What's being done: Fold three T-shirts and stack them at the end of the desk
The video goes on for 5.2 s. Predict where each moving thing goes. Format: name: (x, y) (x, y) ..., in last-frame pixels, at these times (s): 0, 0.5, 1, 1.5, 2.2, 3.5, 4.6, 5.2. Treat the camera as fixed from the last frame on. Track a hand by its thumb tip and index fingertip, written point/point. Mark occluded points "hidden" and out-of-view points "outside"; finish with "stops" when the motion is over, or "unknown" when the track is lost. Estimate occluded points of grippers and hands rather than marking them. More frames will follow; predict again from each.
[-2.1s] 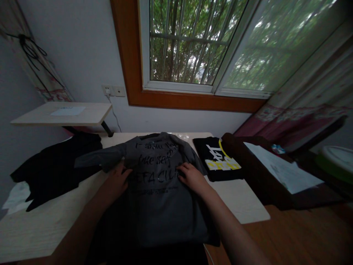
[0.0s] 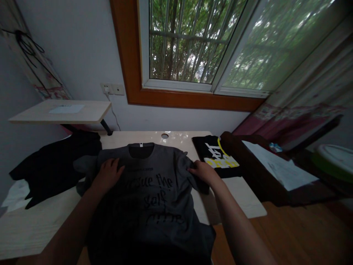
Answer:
dark gray T-shirt with black lettering: (147, 203) (146, 203) (147, 203) (150, 201) (150, 199) (154, 193) (151, 194) (153, 203)
left hand: (122, 168)/(120, 161) (122, 170)/(120, 162) (123, 171)/(121, 162) (131, 165)/(126, 157) (134, 153)/(129, 147) (133, 162)/(133, 155) (112, 186)/(115, 177) (103, 212)/(108, 210)
right hand: (189, 170)/(193, 167) (194, 167)/(195, 164) (203, 157)/(204, 157) (213, 145)/(217, 142) (168, 153)/(171, 148) (180, 155)/(178, 150) (193, 171)/(192, 166) (205, 184)/(200, 177)

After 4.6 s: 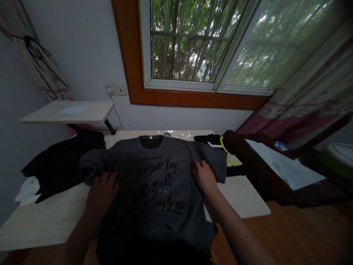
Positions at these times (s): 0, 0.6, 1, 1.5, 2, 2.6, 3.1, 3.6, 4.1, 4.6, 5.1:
dark gray T-shirt with black lettering: (153, 191) (155, 200) (155, 200) (155, 198) (155, 198) (155, 198) (154, 198) (153, 197) (152, 196) stops
left hand: (116, 183)/(118, 174) (107, 207)/(112, 206) (119, 165)/(121, 161) (119, 151)/(119, 150) (114, 154)/(111, 151) (83, 157)/(84, 159) (77, 151)/(73, 149) (125, 159)/(126, 157) (126, 154)/(123, 149) (127, 150)/(124, 144) (142, 153)/(140, 147)
right hand: (195, 169)/(194, 164) (207, 182)/(203, 175) (189, 161)/(188, 161) (169, 155)/(168, 149) (170, 154)/(169, 147) (171, 154)/(170, 148) (171, 154)/(170, 148) (172, 154)/(170, 148) (172, 152)/(172, 147) (171, 148)/(171, 142) (166, 152)/(167, 145)

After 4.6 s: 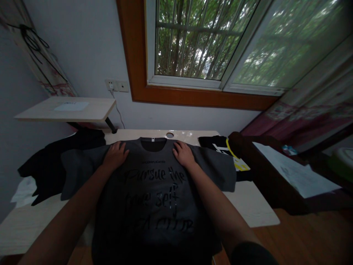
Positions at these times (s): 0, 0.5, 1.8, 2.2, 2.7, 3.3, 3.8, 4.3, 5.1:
left hand: (128, 151)/(125, 143) (144, 154)/(142, 147) (131, 161)/(132, 154) stops
right hand: (174, 149)/(175, 143) (169, 153)/(170, 147) (183, 157)/(184, 150) stops

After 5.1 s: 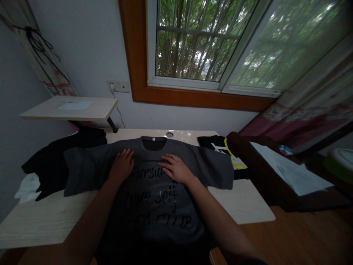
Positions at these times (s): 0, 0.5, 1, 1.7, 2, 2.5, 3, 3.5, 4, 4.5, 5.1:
dark gray T-shirt with black lettering: (154, 196) (154, 196) (154, 196) (154, 196) (154, 196) (154, 196) (154, 196) (154, 195) (152, 190) stops
left hand: (133, 160)/(134, 153) (132, 161)/(133, 154) (130, 164)/(132, 156) (130, 164)/(131, 157) (130, 165)/(131, 157) (130, 165)/(131, 157) (130, 164)/(131, 157) (132, 148)/(130, 142) (129, 145)/(126, 139) (128, 147)/(129, 142) (152, 163)/(157, 160)
right hand: (164, 170)/(159, 164) (166, 169)/(161, 165) (174, 165)/(169, 160) (175, 162)/(170, 159) (175, 163)/(170, 159) (175, 162)/(170, 159) (185, 156)/(183, 152) (178, 148)/(178, 143) (175, 145)/(175, 140) (214, 152)/(220, 146) (220, 155)/(223, 155)

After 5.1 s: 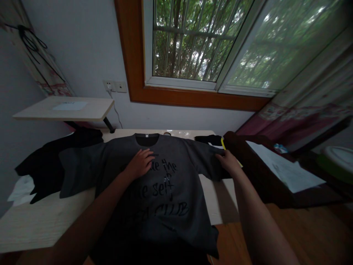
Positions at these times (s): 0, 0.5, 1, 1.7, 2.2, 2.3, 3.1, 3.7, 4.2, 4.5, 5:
left hand: (150, 163)/(155, 160) (157, 171)/(162, 166) (161, 175)/(167, 169) (185, 171)/(193, 166) (159, 161)/(161, 157) (158, 159)/(160, 155) (155, 161)/(160, 154) (157, 161)/(162, 159) (156, 162)/(160, 157) (157, 165)/(160, 157) (157, 166)/(160, 157)
right hand: (216, 154)/(220, 154) (218, 150)/(225, 147) (220, 145)/(228, 137) (195, 152)/(188, 149) (197, 174)/(194, 166) (197, 174)/(194, 166) (188, 182)/(183, 179) (168, 155)/(171, 146) (175, 147)/(176, 141) (176, 154)/(175, 148) (172, 175)/(170, 161)

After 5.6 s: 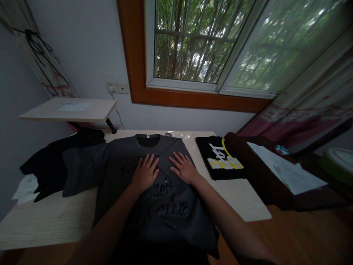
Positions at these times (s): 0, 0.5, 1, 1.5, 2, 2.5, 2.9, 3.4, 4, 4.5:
left hand: (158, 170)/(160, 160) (158, 170)/(160, 160) (158, 170)/(159, 160) (158, 170)/(159, 160) (159, 171)/(160, 161) (165, 172)/(167, 162) (159, 168)/(160, 158) (134, 162)/(135, 155) (72, 159)/(60, 156) (61, 149)/(50, 152)
right hand: (172, 169)/(170, 158) (172, 156)/(172, 148) (180, 154)/(178, 150) (188, 156)/(191, 151) (191, 160)/(192, 155) (197, 162)/(198, 158) (181, 160)/(180, 153) (172, 158)/(173, 151) stops

